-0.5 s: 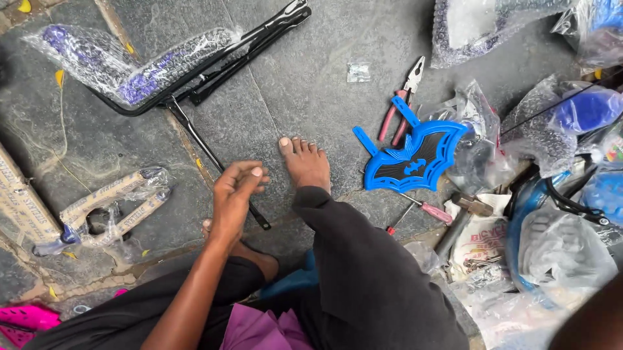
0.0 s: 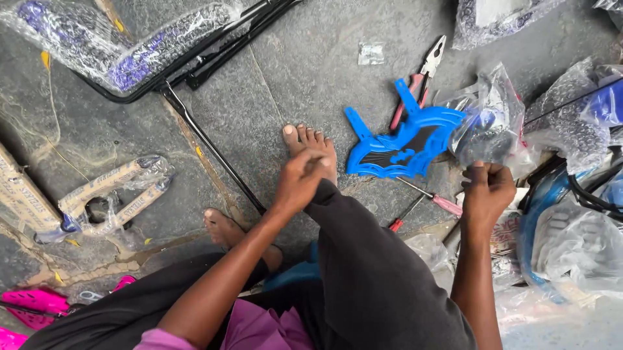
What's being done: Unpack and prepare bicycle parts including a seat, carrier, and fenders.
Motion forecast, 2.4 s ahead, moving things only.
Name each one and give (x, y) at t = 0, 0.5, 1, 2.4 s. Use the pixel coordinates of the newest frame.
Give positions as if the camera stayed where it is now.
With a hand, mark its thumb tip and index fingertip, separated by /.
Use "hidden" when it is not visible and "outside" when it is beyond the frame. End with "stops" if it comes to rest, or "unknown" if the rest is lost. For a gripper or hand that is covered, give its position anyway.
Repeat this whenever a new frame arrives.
blue and black bat-shaped plastic guard: (405, 149) (425, 162) (321, 130) (131, 32)
left hand: (328, 161)/(328, 156) (376, 147)/(368, 138) (237, 114)/(252, 116) (194, 118)/(201, 116)
right hand: (475, 161)/(477, 165) (450, 171)/(455, 171) (380, 150)/(373, 116) outside

